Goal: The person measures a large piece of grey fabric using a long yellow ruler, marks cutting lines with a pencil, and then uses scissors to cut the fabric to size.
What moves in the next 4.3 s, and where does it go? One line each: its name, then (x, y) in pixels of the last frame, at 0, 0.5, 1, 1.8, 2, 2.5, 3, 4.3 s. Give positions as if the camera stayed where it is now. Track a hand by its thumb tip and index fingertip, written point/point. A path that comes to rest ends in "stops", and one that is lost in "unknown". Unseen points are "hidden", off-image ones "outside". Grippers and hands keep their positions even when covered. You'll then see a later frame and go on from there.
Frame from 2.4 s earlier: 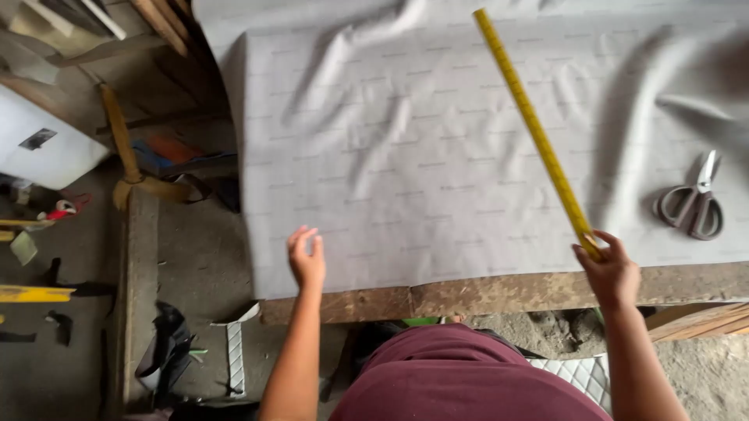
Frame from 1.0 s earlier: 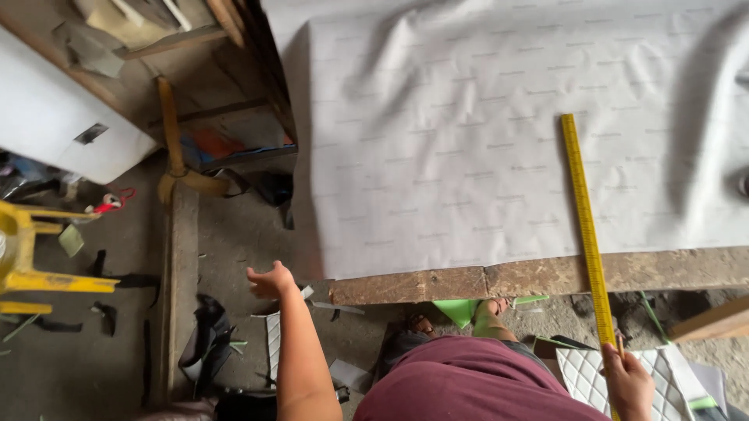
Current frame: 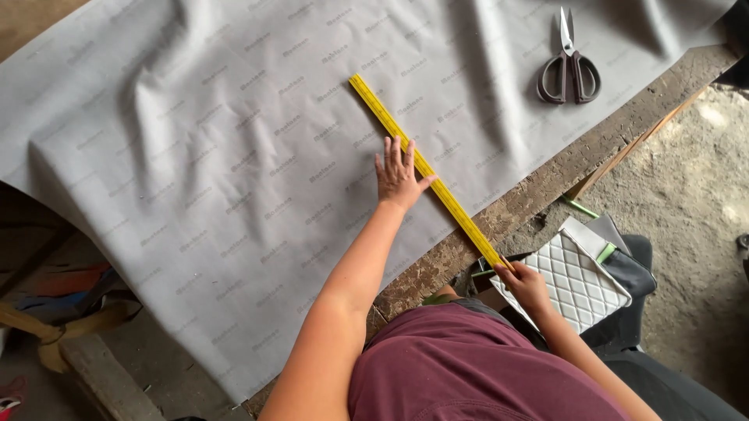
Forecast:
long yellow ruler: (448, 201) (438, 186) (435, 184) (430, 175) (421, 162) (418, 157) (414, 145) (423, 164)
wooden pencil: (509, 265) (497, 245) (503, 247) (441, 122) (422, 105) (423, 107) (365, 22) (543, 80)
left hand: (437, 175)/(411, 140) (439, 183)/(411, 137) (431, 176)/(405, 139) (432, 180)/(404, 144) (431, 175)/(404, 140) (430, 174)/(403, 139) (433, 170)/(407, 139) (418, 167)/(403, 132)
right hand: (495, 266)/(498, 273) (482, 246)/(489, 258) (489, 249)/(499, 262) (416, 123)/(420, 114) (404, 110)/(406, 114) (409, 108)/(410, 109) (351, 28)/(351, 34) (527, 86)/(543, 73)

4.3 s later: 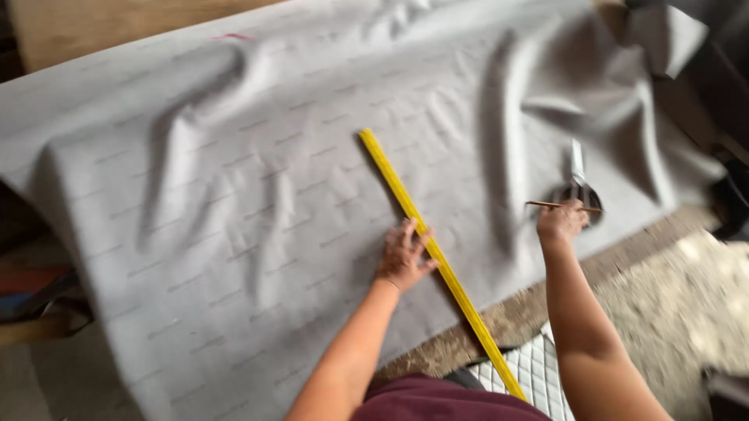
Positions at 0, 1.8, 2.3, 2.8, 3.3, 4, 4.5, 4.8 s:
long yellow ruler: (442, 264) (487, 254) (603, 227) (571, 223) (573, 203) (583, 207) (570, 199) (566, 204)
wooden pencil: (562, 206) (560, 339) (644, 290) (624, 237) (655, 216) (652, 253) (643, 262) (633, 269)
dark-handled scissors: (578, 187) (549, 300) (643, 260) (619, 211) (598, 125) stops
large grey fabric sheet: (334, 205) hidden (360, 160) stops
right hand: (546, 207)/(563, 201) (539, 326)/(561, 322) (627, 278)/(654, 281) (605, 225)/(627, 224) (656, 195)/(649, 209) (618, 261)/(634, 251) (614, 270)/(629, 258) (604, 275)/(617, 267)

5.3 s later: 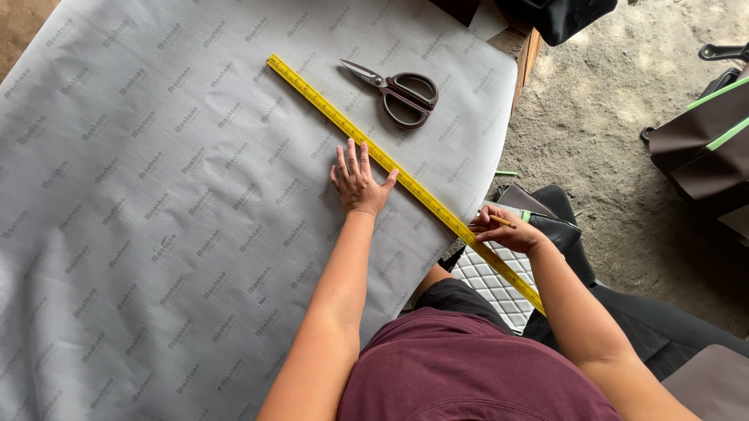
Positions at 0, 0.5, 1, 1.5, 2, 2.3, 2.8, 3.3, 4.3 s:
long yellow ruler: (410, 185) (409, 182) (419, 190) (421, 191) (409, 181) (393, 168) (382, 156) (376, 156) (392, 152)
wooden pencil: (500, 220) (499, 220) (500, 219) (503, 220) (490, 178) (427, 136) (407, 126) (404, 139) (298, 41)
left hand: (398, 170)/(366, 142) (404, 177)/(385, 159) (422, 192)/(399, 167) (421, 188)/(394, 160) (423, 191)/(389, 164) (421, 189)/(389, 166) (420, 188)/(388, 165) (417, 190)/(387, 168) (421, 179)/(393, 160)
right hand: (478, 238)/(487, 220) (475, 233)/(486, 220) (476, 232)/(489, 220) (473, 231)/(489, 220) (476, 161)/(471, 164) (406, 146)/(406, 142) (393, 131)/(392, 132) (392, 141)/(391, 143) (293, 59)/(297, 62)

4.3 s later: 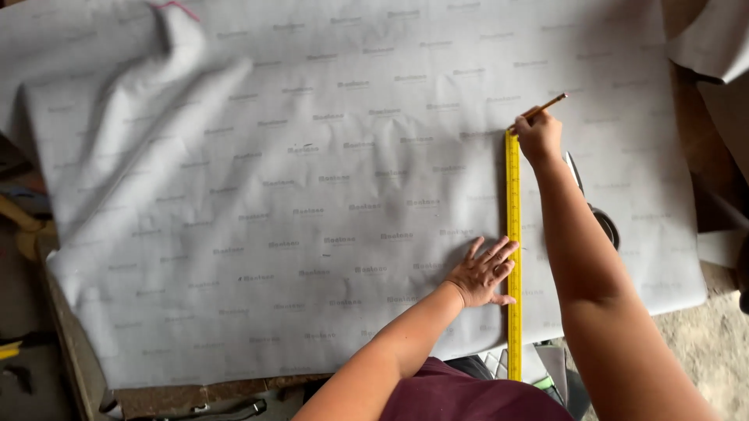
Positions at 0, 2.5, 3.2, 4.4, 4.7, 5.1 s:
long yellow ruler: (514, 260) (282, 318) (248, 295) (250, 291) (263, 290) (265, 287)
wooden pencil: (538, 110) (467, 332) (419, 306) (93, 301) (88, 294) (153, 294)
left hand: (514, 304)/(507, 265) (175, 323)/(113, 326) (177, 304)/(124, 307) (191, 296)/(136, 301) (184, 300)/(129, 306) (173, 301)/(124, 309)
right hand: (519, 118)/(519, 122) (460, 312)/(472, 318) (404, 296)/(416, 295) (84, 307)/(97, 306) (78, 302)/(85, 299) (143, 307)/(157, 301)

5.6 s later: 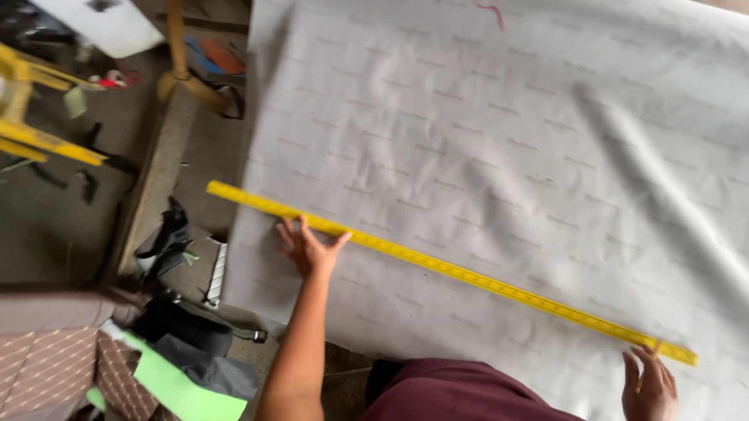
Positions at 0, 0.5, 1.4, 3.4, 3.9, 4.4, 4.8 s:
long yellow ruler: (451, 270) (478, 174) (480, 167) (484, 258) (613, 257) (651, 231) (660, 225)
wooden pencil: (647, 365) (681, 257) (549, 142) (586, 314) outside outside outside
left hand: (349, 236)/(299, 215) (384, 144)/(340, 125) (388, 148)/(342, 123) unknown
right hand: (627, 352)/(633, 346) (656, 248)/(666, 243) (556, 137)/(549, 136) (570, 326)/(567, 326) (741, 312)/(727, 308) outside outside

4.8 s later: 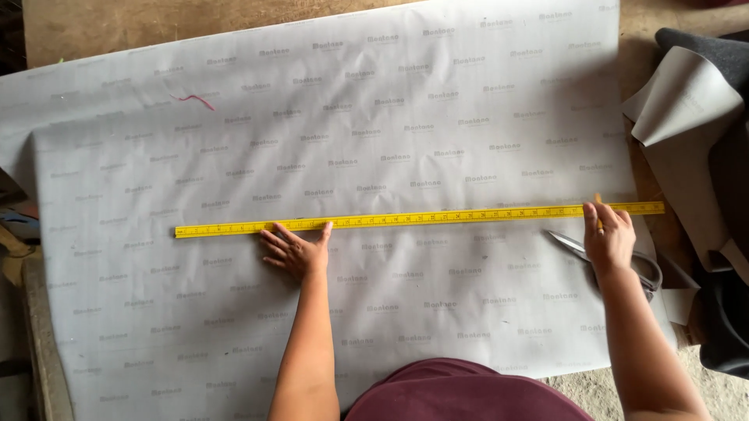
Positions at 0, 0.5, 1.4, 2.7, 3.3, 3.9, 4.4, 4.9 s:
long yellow ruler: (419, 219) (431, 221) (336, 290) (422, 342) (410, 330) (413, 331) (403, 337) (386, 142)
wooden pencil: (599, 213) (374, 202) (647, 291) (616, 366) (577, 328) (403, 348) (521, 324) (503, 141)
dark-handled scissors: (604, 260) (604, 260) (624, 280) hidden (631, 236) stops
left hand: (331, 224)/(271, 224) (336, 225)/(280, 223) (245, 332)/(188, 344) (317, 355)/(252, 359) (317, 349)/(255, 351) (319, 347)/(259, 349) (307, 350)/(251, 352) outside
right hand: (579, 207)/(579, 208) (366, 203)/(369, 212) (609, 290)/(641, 279) (599, 333)/(627, 329) (571, 318)/(570, 305) (408, 348)/(411, 347) (518, 348)/(516, 330) (505, 177)/(505, 144)

